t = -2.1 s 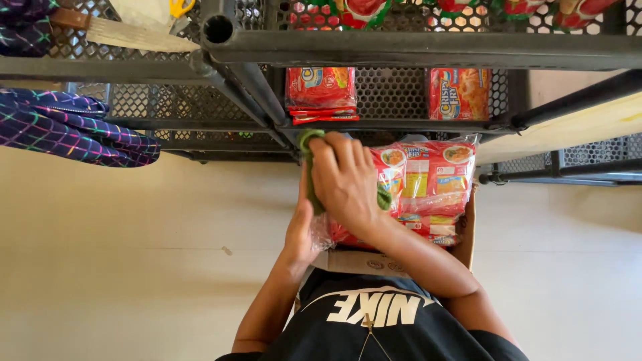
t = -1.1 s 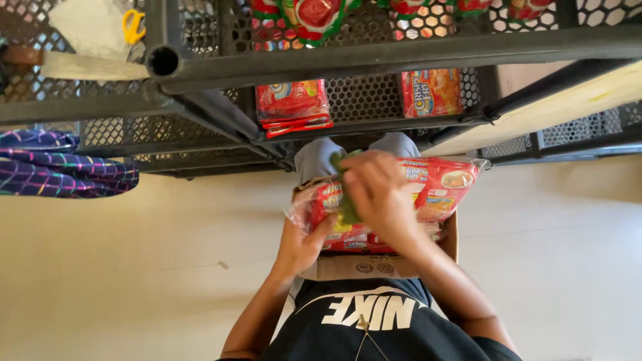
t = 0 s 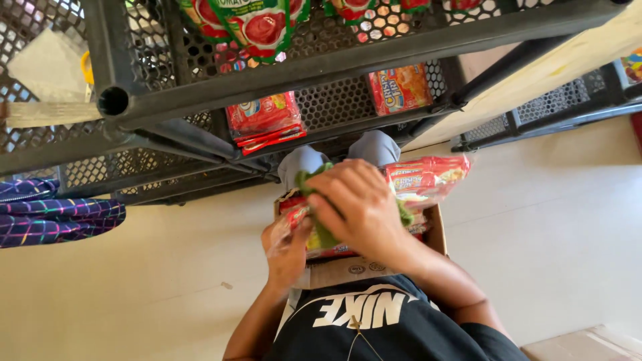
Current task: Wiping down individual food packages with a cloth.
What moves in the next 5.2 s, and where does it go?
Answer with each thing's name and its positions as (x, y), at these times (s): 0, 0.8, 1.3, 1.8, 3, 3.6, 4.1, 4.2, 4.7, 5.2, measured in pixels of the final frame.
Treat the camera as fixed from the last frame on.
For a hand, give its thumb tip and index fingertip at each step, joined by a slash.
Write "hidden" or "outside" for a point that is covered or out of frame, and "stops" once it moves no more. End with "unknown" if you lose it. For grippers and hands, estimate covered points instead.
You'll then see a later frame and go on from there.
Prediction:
green cloth: (331, 209) (339, 194) (353, 194) (351, 192) (343, 203) (326, 217) (323, 220) (332, 215) (379, 182) (354, 204)
clear plastic pack of red sachets: (373, 199) (359, 189) (359, 194) (357, 192) (364, 192) (367, 192) (370, 190) (369, 192) (363, 196) (368, 192)
left hand: (307, 222)/(310, 219) (312, 229)/(309, 211) (319, 235)/(319, 216) (319, 234)/(315, 213) (323, 233)/(320, 212) (316, 240)/(318, 219) (317, 241)/(316, 218) (323, 236)/(320, 214) stops
right hand: (312, 197)/(313, 180) (332, 181)/(338, 166) (342, 176)/(350, 167) (344, 174)/(351, 166) (328, 188)/(338, 175) (316, 210)/(323, 194) (312, 217)/(319, 199) (321, 211)/(327, 193) (378, 164)/(381, 159) (348, 210)/(354, 185)

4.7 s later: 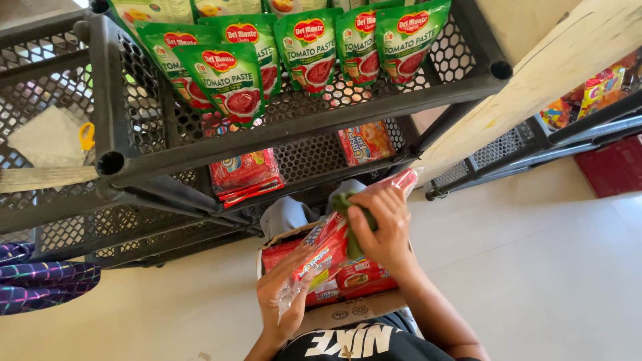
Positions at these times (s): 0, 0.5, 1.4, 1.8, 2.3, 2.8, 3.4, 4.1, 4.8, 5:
green cloth: (354, 221) (334, 240) (337, 236) (326, 244) (338, 238) (339, 241) (340, 240) (308, 263) (307, 254) (343, 231)
left hand: (312, 271)/(309, 252) (312, 273)/(310, 254) (309, 272)/(305, 253) (309, 275)/(304, 257) (311, 278)/(307, 256) (305, 283)/(301, 263) (309, 282)/(305, 260) (304, 285)/(304, 266) (304, 279)/(300, 261) (307, 280)/(304, 263)
right hand: (352, 206)/(354, 201) (330, 247)/(333, 224) (333, 241)/(336, 222) (323, 250)/(326, 232) (330, 240)/(337, 218) (331, 251)/(340, 221) (331, 245)/(339, 219) (312, 277)/(309, 250) (316, 259)/(314, 237) (346, 227)/(344, 208)

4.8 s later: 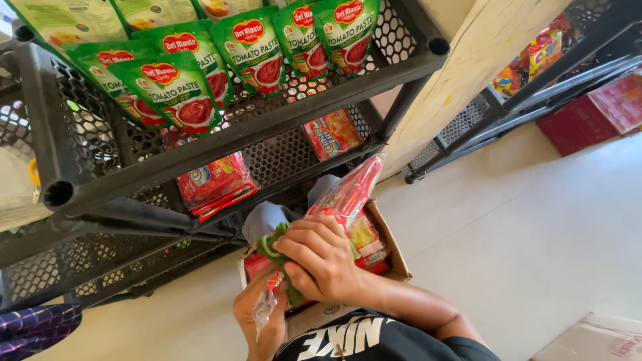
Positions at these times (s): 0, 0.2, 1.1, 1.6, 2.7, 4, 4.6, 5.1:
green cloth: (278, 257) (314, 228) (283, 266) (297, 226) (290, 248) (271, 277) (267, 273) (264, 274)
clear plastic pack of red sachets: (325, 229) (319, 236) (326, 230) (308, 233) (295, 248) (300, 239) stops
left hand: (286, 283)/(280, 265) (288, 283)/(284, 266) (290, 287)/(286, 270) (248, 284)/(250, 271) (212, 284)/(244, 259) (228, 287)/(253, 261) (231, 285)/(255, 259) (234, 285)/(256, 258)
right hand: (288, 260)/(283, 239) (316, 224)/(312, 205) (286, 270)/(281, 245) (302, 229)/(301, 207) (297, 260)/(289, 235) (282, 295)/(266, 274) (278, 284)/(264, 260) (273, 286)/(257, 261)

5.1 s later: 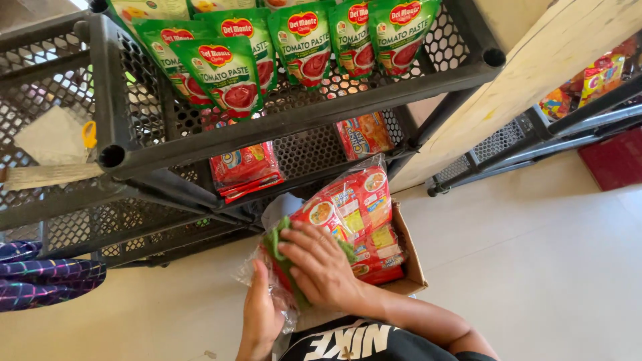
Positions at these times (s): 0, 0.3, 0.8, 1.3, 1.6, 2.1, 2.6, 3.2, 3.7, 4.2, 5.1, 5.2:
green cloth: (287, 256) (294, 249) (300, 255) (311, 258) (310, 263) (337, 259) (307, 272) (315, 266) (319, 268) (343, 235) (312, 242) (303, 243)
left hand: (255, 262)/(277, 240) (272, 263)/(284, 233) (261, 255)/(281, 233) (242, 237)/(274, 222) (237, 230)/(269, 216) (277, 302)/(197, 236) (300, 272)/(287, 278) (308, 280)/(291, 283) (312, 280)/(295, 281) (316, 275)/(297, 273) (302, 250)/(285, 223) (299, 259)/(283, 231)
right hand: (294, 268)/(283, 242) (303, 261)/(297, 233) (301, 288)/(300, 253) (313, 284)/(308, 275) (312, 279)/(310, 275) (332, 273)/(336, 243) (302, 324)/(304, 264) (323, 298)/(320, 257) (317, 318)/(325, 258) (337, 259)/(345, 222) (311, 279)/(309, 230) (311, 273)/(307, 238)

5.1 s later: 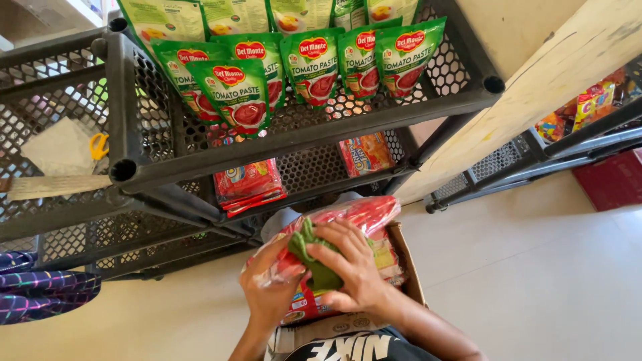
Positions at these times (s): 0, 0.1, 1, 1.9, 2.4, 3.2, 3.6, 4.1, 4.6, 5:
green cloth: (315, 256) (307, 257) (348, 233) (323, 262) (342, 224) (300, 261) (336, 226) (341, 252) (327, 260) (327, 266)
clear plastic pack of red sachets: (326, 241) (330, 243) (323, 248) (335, 253) (327, 245) (335, 244) (326, 240) (334, 249) (325, 248) (325, 253)
left hand: (303, 264)/(287, 237) (301, 273)/(285, 245) (297, 281)/(281, 255) (305, 286)/(287, 264) (295, 280)/(276, 259) (295, 278)/(279, 258) (300, 278)/(281, 259) (314, 291)/(312, 270) (298, 297)/(229, 267) (270, 317)/(249, 269)
right hand: (314, 293)/(312, 244) (314, 287)/(310, 252) (358, 235)/(358, 215) (309, 290)/(312, 248) (338, 232)/(343, 208) (298, 275)/(301, 248) (342, 229)/(346, 210) (337, 258)/(334, 234) (327, 265)/(328, 242) (328, 269)/(330, 250)

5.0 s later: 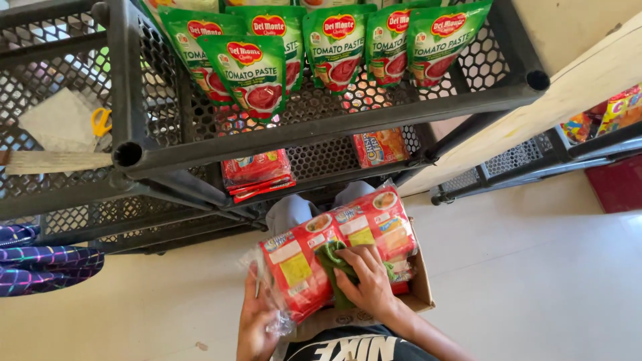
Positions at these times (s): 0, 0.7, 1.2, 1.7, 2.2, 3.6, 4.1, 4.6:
green cloth: (337, 266) (294, 287) (344, 252) (324, 265) (352, 238) (344, 260) (355, 238) (329, 265)
clear plastic pack of red sachets: (335, 251) (332, 249) (343, 251) (326, 227) (324, 238) (326, 241) (335, 247) (337, 248)
left hand: (276, 314)/(255, 261) (263, 286)/(281, 269) (306, 272)/(297, 248) (293, 278)/(288, 258) (295, 283)/(294, 264) (323, 318)/(296, 252) (321, 305)/(303, 256) (317, 310)/(308, 265)
right hand: (339, 269)/(342, 250) (281, 298)/(273, 274) (344, 251)/(350, 231) (326, 276)/(328, 251) (355, 248)/(356, 223) (346, 272)/(355, 247) (354, 251)/(360, 226) (320, 293)/(323, 259)

